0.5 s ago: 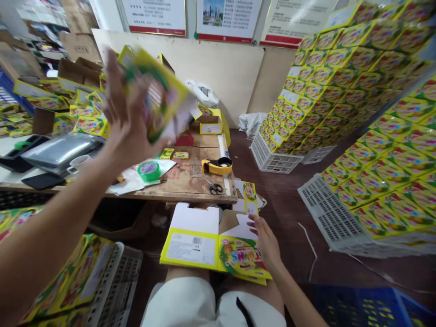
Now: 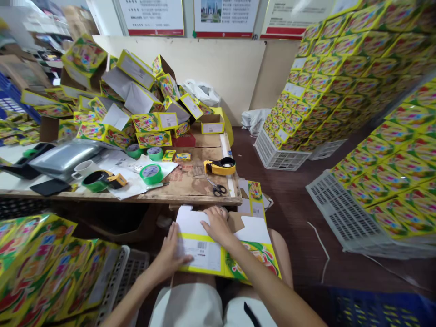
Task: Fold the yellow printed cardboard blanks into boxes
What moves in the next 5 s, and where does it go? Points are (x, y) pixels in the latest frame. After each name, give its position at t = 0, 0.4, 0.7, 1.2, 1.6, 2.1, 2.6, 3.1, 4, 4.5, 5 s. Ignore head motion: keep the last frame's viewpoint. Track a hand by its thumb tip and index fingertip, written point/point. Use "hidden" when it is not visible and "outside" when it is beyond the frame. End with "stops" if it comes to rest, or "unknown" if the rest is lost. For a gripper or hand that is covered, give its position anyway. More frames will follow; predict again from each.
yellow printed cardboard box: (225, 245) (227, 248) (226, 253) (213, 244) (202, 242) (210, 241) (208, 246) (204, 236) (129, 150) stops
yellow printed cardboard box: hidden hidden hidden (262, 262) (262, 262) (262, 262) (262, 262) (262, 262) (223, 248) (220, 257) (206, 261)
left hand: (188, 249)/(176, 220) (190, 253)/(174, 225) (169, 225)/(183, 219) (196, 231)/(186, 236) (171, 222)/(173, 220) (205, 250)/(214, 228) (180, 231)/(181, 227) (188, 212)/(180, 182) (186, 251)/(171, 229) (164, 224)/(179, 223) unknown
right hand: (203, 220)/(203, 214) (203, 218)/(204, 215) (204, 219)/(205, 225) (207, 241)/(204, 251) (212, 243)/(207, 251) (227, 259)/(224, 236) (215, 233)/(223, 228) (253, 210)/(247, 209) (202, 218)/(204, 217) (203, 227)/(204, 234) (207, 251)/(204, 265)

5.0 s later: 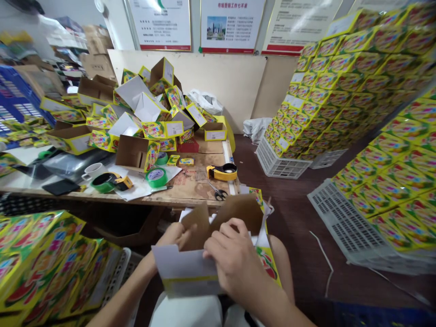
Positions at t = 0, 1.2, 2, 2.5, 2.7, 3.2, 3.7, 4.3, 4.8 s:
yellow printed cardboard box: (213, 247) (211, 252) (215, 252) (152, 59) (135, 83) stops
yellow printed cardboard box: (268, 262) (268, 262) (268, 262) (223, 248) (226, 245) (227, 246) (219, 236) (204, 232) (213, 235)
right hand: (211, 245)/(209, 258) (235, 214)/(227, 216) (223, 236)/(227, 215) (227, 221)/(225, 217) (207, 229)/(208, 220) (204, 221)/(207, 218) (200, 224)/(200, 233) (205, 231)/(208, 232) (241, 238)/(254, 218)

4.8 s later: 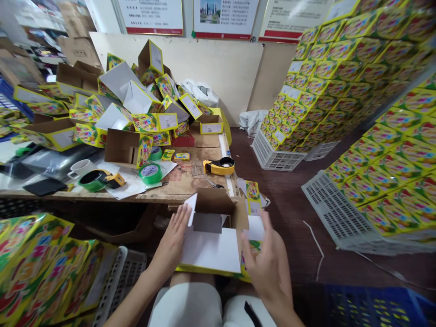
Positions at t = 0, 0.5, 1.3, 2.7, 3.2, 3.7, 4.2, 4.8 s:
yellow printed cardboard box: (211, 234) (207, 236) (211, 251) (68, 68) stops
yellow printed cardboard box: (254, 241) (254, 241) (254, 241) (222, 255) (201, 239) stops
left hand: (182, 233)/(190, 210) (204, 243)/(211, 226) (187, 218)/(178, 188) (167, 223)/(176, 224) (170, 217)/(172, 233) (185, 233)/(178, 214) (181, 234)/(181, 211) (207, 250)/(215, 230)
right hand: (241, 236)/(255, 216) (226, 197)/(220, 200) (255, 200)/(247, 196) (201, 229)/(202, 238) (207, 239)/(208, 249) (241, 242)/(240, 229) (222, 201)/(214, 199) (228, 205)/(218, 198)

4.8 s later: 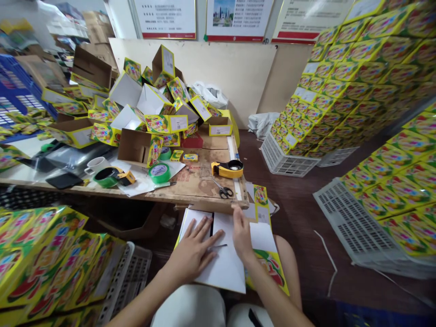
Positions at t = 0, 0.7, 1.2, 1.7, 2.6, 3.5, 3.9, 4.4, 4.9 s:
yellow printed cardboard box: (215, 245) (218, 253) (119, 26) (119, 26) hidden hidden hidden hidden hidden
yellow printed cardboard box: (266, 259) (266, 259) (231, 251) (233, 249) (212, 252) (210, 245) (210, 252) (207, 257) (141, 80)
left hand: (214, 253)/(224, 233) (191, 243)/(188, 224) (188, 188)/(174, 158) (195, 266)/(182, 233) unknown
right hand: (238, 209)/(227, 201) (241, 215)/(239, 207) (211, 222)/(211, 218) (209, 227)/(210, 223) (203, 238)/(200, 244) (232, 264)/(243, 237) (237, 212)/(227, 212) (215, 234)/(224, 220) (248, 215)/(243, 214)

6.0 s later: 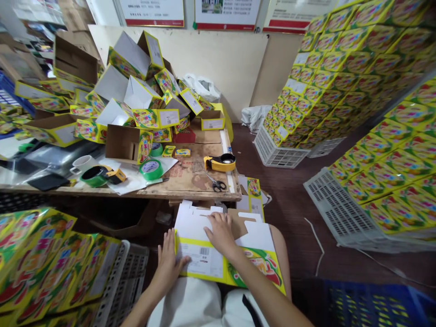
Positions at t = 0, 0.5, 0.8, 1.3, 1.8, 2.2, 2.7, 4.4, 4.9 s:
yellow printed cardboard box: (228, 247) (227, 258) (203, 248) (196, 233) (200, 237) (194, 239) (198, 232) (50, 99) (50, 99)
yellow printed cardboard box: hidden hidden (258, 251) (258, 251) (258, 251) (258, 251) (258, 251) (223, 239) (205, 240)
left hand: (183, 252)/(173, 229) (169, 238)/(172, 220) unknown
right hand: (206, 227)/(206, 219) (209, 227)/(208, 233) (192, 233)/(193, 240) (206, 238)/(204, 248) (221, 236)/(216, 228) (218, 233)/(218, 217) (205, 210)/(207, 192) (200, 219)/(200, 212) (193, 223)/(190, 225)

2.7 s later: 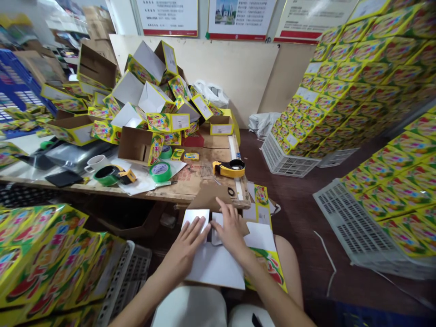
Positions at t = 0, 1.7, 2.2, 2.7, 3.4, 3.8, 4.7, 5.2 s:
yellow printed cardboard box: (215, 241) (88, 103) stops
yellow printed cardboard box: (266, 259) (233, 249) (224, 251) (201, 241) (206, 247) (204, 249) (147, 51) (147, 51)
yellow printed cardboard box: hidden hidden hidden (258, 260) (258, 260) (258, 260) (226, 248) (239, 270)
left hand: (191, 246)/(212, 228) (191, 264)/(179, 235) unknown
right hand: (216, 217)/(218, 199) (209, 225)/(209, 219) (207, 230)/(204, 232) (208, 241)/(205, 248) (216, 207)/(213, 216) (207, 238)/(213, 218) (212, 228)/(213, 219) (215, 239)/(217, 242)

